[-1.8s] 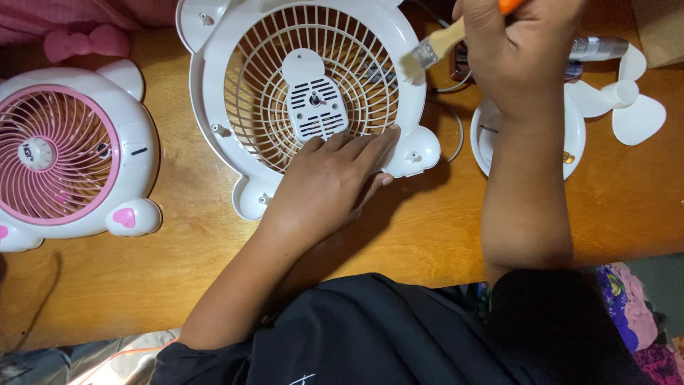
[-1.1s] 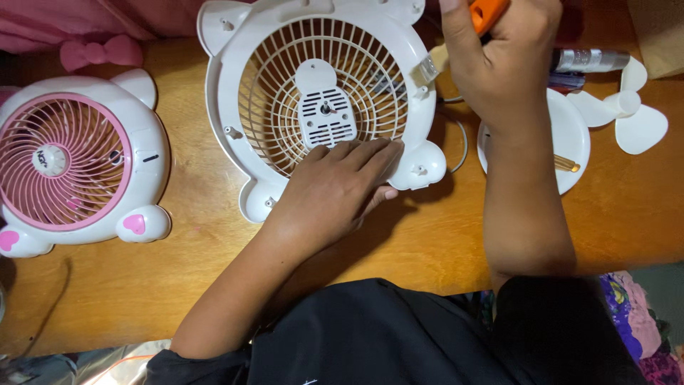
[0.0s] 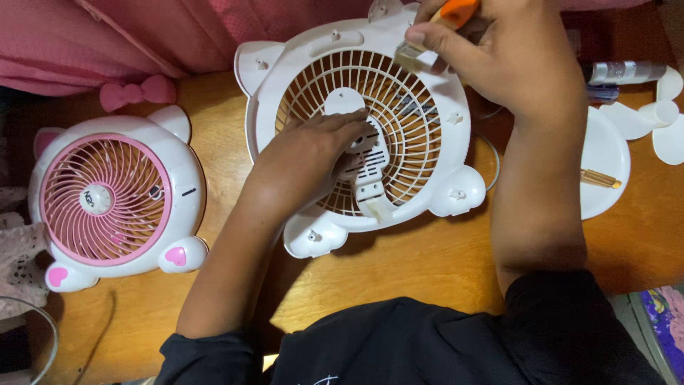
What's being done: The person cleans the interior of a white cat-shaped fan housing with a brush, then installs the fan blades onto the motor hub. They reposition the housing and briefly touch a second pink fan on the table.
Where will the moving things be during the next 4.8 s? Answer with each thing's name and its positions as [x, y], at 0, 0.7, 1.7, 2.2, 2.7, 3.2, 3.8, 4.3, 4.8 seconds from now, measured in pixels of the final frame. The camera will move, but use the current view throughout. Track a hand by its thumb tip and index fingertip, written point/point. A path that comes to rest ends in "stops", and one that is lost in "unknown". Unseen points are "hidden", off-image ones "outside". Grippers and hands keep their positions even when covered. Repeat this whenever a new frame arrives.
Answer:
wooden brush with orange tip: [434, 30] [445, 31] [374, 74] [400, 108] [389, 85] [391, 96] [394, 95] [393, 94] [391, 101]
left hand: [350, 169]/[366, 127] [356, 165]/[361, 128] [353, 194]/[355, 123] [357, 202]/[339, 120] stops
right hand: [418, 30]/[427, 20] [432, 37]/[445, 25] [361, 78]/[364, 72] [378, 89]/[385, 96] [374, 76]/[384, 84] [368, 81]/[383, 95] [371, 76]/[388, 94] [377, 68]/[390, 81] [371, 84]/[379, 90]

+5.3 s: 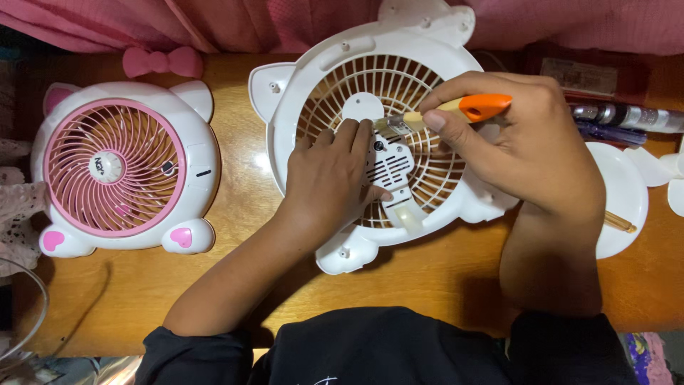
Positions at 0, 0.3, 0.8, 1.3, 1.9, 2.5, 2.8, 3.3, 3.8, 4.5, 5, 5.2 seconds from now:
white cat-shaped fan housing: [381, 139] [373, 133] [344, 119] [344, 115] stops
wooden brush with orange tip: [442, 113] [435, 97] [406, 82] [398, 89] [371, 61] [362, 56] [362, 61] [357, 64] [358, 62] [363, 58] [362, 61] [368, 59]
left hand: [386, 201]/[360, 121] [392, 190]/[346, 125] [369, 169]/[315, 110] [359, 161]/[320, 107] [341, 160]/[322, 117] [344, 159]/[333, 87] [344, 158]/[333, 87] [346, 157]/[335, 85] [343, 159]/[334, 88] [340, 157]/[335, 89] [342, 156]/[324, 94] [342, 156]/[324, 93]
right hand: [429, 118]/[428, 108] [425, 91]/[419, 86] [410, 69]/[397, 73] [395, 79]/[395, 91] [349, 84]/[360, 69] [339, 69]/[348, 65] [337, 75]/[348, 78] [336, 76]/[349, 72] [337, 76]/[350, 76] [339, 70]/[353, 73] [341, 73]/[351, 75] [347, 70]/[360, 76]

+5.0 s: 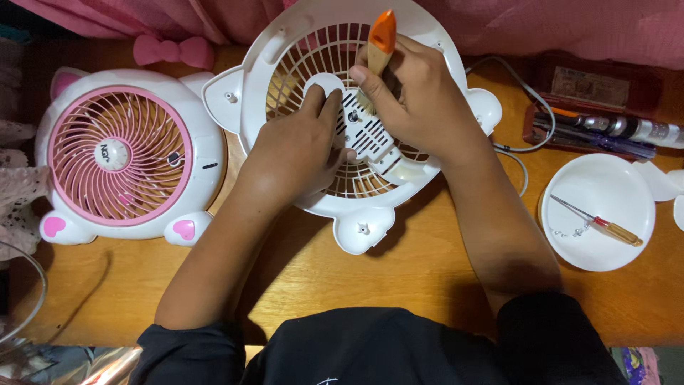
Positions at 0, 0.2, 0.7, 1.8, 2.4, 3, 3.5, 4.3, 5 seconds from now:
wooden brush with orange tip: [376, 61] [382, 59] [384, 78] [404, 112] [415, 99] [407, 107] [374, 104] [363, 93] [378, 89]
left hand: [349, 156]/[333, 91] [349, 157]/[334, 90] [350, 160]/[333, 95] [353, 166]/[336, 90] [347, 166]/[334, 91] [349, 171]/[332, 93] [330, 148]/[317, 74] [328, 144]/[319, 111] [335, 139]/[330, 84]
right hand: [354, 72]/[363, 75] [359, 69]/[372, 75] [363, 95]/[380, 102] [378, 126]/[389, 113] [383, 114]/[400, 101] [375, 123]/[391, 117] [340, 112]/[350, 101] [339, 109]/[341, 82] [341, 104]/[348, 101]

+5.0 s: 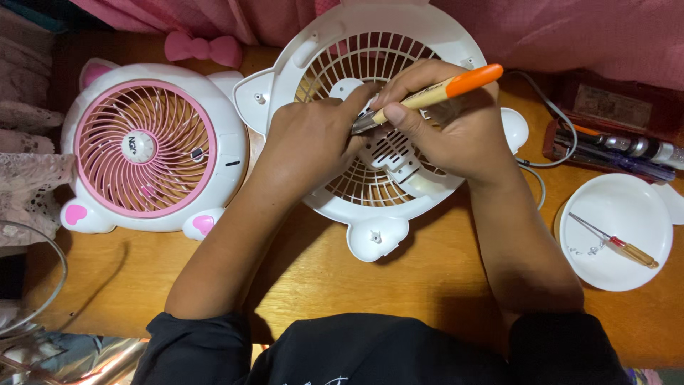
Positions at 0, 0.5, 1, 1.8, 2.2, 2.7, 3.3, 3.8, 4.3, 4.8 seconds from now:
wooden brush with orange tip: [425, 98] [443, 81] [456, 74] [427, 104] [442, 105] [450, 101] [475, 80] [491, 61] [556, 48] [558, 44]
left hand: [367, 143]/[368, 88] [366, 137]/[371, 92] [347, 147]/[364, 90] [363, 147]/[363, 109] [359, 149]/[362, 108] [361, 147]/[364, 107] [362, 146]/[364, 108] stops
right hand: [386, 110]/[393, 107] [410, 89]/[420, 88] [417, 78]/[428, 77] [403, 117]/[414, 105] [418, 117]/[423, 114] [426, 109]/[430, 105] [445, 89]/[451, 87] [478, 69]/[495, 52] [542, 54]/[554, 42] [551, 42]/[559, 47]

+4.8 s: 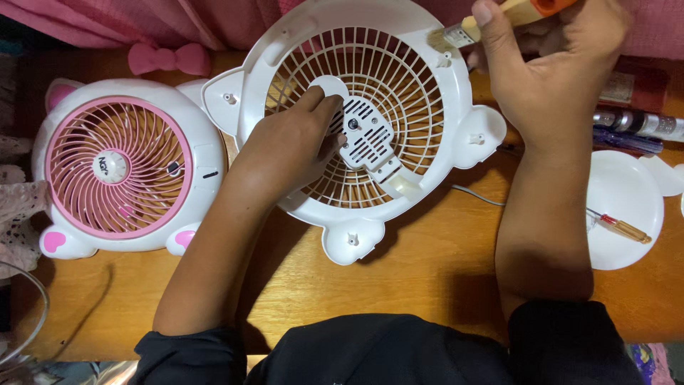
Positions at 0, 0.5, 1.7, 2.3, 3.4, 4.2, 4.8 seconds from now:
white cat-shaped fan housing: [354, 117] [353, 114] [354, 104] [356, 101] [358, 102] [356, 116] [351, 120]
wooden brush with orange tip: [509, 15] [524, 39] [516, 65] [550, 65] [558, 69] [518, 97] [479, 150]
left hand: [341, 142]/[337, 102] [340, 140]/[336, 100] [410, 187]/[398, 123] [410, 194]/[402, 137] [407, 195]/[400, 144] [403, 199]/[403, 159] [392, 207]/[389, 171]
right hand: [501, 14]/[510, 18] [519, 39]/[525, 59] [481, 66]/[491, 64] [523, 64]/[536, 61] [515, 82]/[529, 71] [482, 102]/[503, 93] [454, 154]/[470, 144]

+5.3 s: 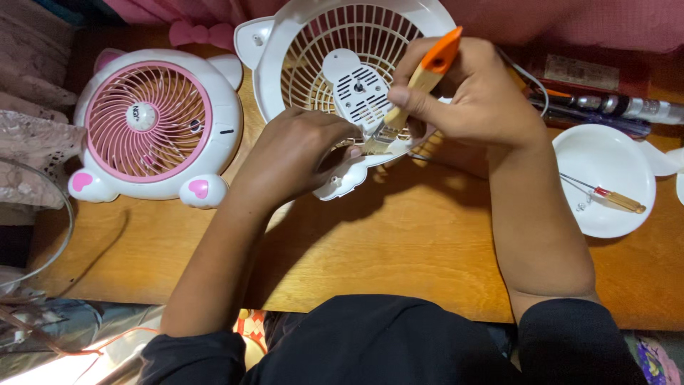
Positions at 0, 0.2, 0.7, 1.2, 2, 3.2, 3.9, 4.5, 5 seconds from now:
white cat-shaped fan housing: [358, 77] [355, 72] [353, 77] [351, 78] [361, 74] [367, 73] [374, 82] [379, 105] [386, 119]
wooden brush with orange tip: [415, 90] [405, 65] [398, 64] [396, 68] [363, 73] [333, 48] [332, 46] [368, 58] [374, 67]
left hand: [358, 158]/[353, 137] [347, 135]/[338, 134] [333, 117]/[319, 140] [326, 113]/[313, 136] [289, 96]/[259, 55] [270, 85]/[267, 41] [282, 95]/[277, 61] [297, 117]/[258, 45] [299, 116]/[266, 44]
right hand: [394, 96]/[401, 94] [385, 64]/[395, 63] [380, 53]/[388, 56] [379, 56]/[385, 61] [364, 83]/[364, 64] [335, 35]/[327, 39] [332, 55]/[327, 39] [366, 59]/[361, 43] [376, 78]/[367, 58]

